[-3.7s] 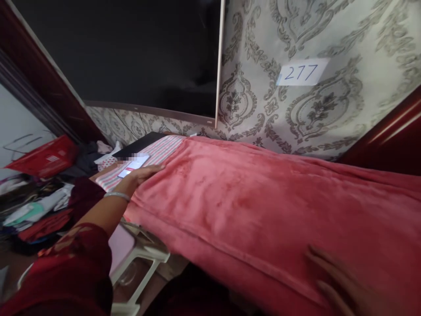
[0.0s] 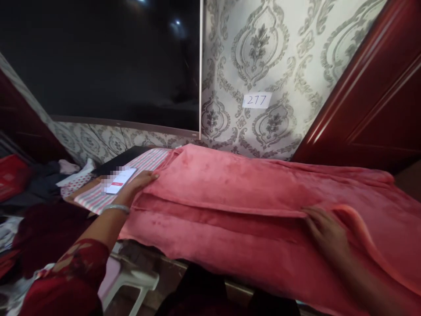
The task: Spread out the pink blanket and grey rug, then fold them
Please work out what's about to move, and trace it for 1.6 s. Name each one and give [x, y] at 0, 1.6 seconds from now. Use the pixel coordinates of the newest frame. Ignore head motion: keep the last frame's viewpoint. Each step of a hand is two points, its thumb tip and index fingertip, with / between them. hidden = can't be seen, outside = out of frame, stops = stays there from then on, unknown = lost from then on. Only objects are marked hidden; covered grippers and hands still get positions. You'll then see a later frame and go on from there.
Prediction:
pink fleece blanket: [283, 206] [267, 208]
left hand: [162, 180]/[155, 181] [134, 181]/[129, 182]
right hand: [307, 218]/[300, 213] [356, 247]/[328, 223]

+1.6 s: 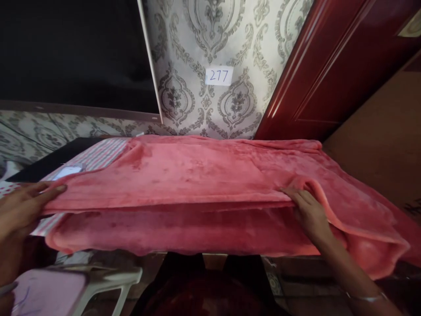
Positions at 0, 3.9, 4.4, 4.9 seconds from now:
pink fleece blanket: [230, 187] [229, 188] [238, 192] [237, 183]
left hand: [70, 185]/[64, 187] [69, 241]/[82, 225] [127, 238]/[133, 219] [88, 209]/[105, 199]

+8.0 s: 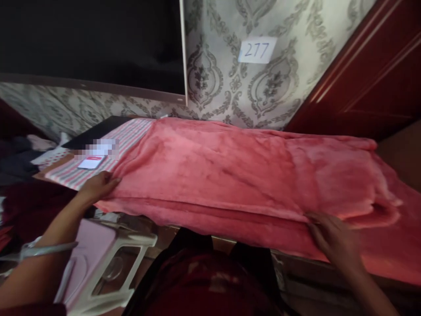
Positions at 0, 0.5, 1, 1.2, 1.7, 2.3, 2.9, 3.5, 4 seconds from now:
pink fleece blanket: [253, 183] [242, 178] [250, 179] [251, 177] [245, 175] [239, 178] [235, 176] [238, 166] [241, 167]
right hand: [308, 224]/[303, 216] [309, 219]/[296, 209] [302, 227]/[294, 216] [279, 221]/[274, 209] [251, 213]/[243, 211] [230, 207]/[223, 189] [247, 145]/[241, 142] [246, 135]/[245, 138] [239, 138]/[239, 134]

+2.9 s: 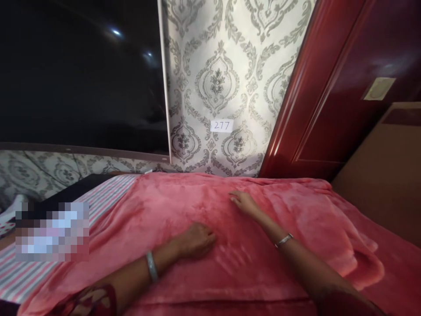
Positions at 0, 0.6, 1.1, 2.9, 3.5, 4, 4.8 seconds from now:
pink fleece blanket: [227, 237] [229, 222] [231, 223] [216, 230] [218, 232] [221, 233] [223, 225]
left hand: [212, 243]/[209, 247] [211, 242]/[218, 233] [210, 249]/[222, 226] unknown
right hand: [233, 198]/[227, 194] [230, 186]/[230, 188] [225, 189]/[224, 185] [210, 196]/[212, 187] [210, 197]/[212, 188] [211, 200]/[212, 191] [213, 200]/[213, 192]

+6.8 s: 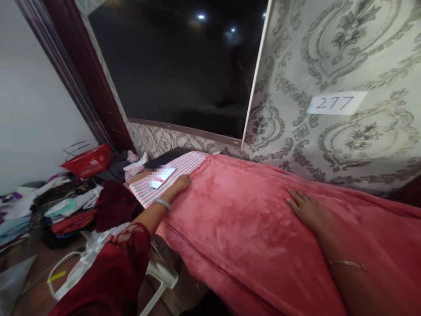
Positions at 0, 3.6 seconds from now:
pink fleece blanket: [289, 233] [343, 275]
left hand: [193, 177]/[190, 180] [168, 194]/[161, 192]
right hand: [287, 199]/[288, 190] outside/[357, 293]

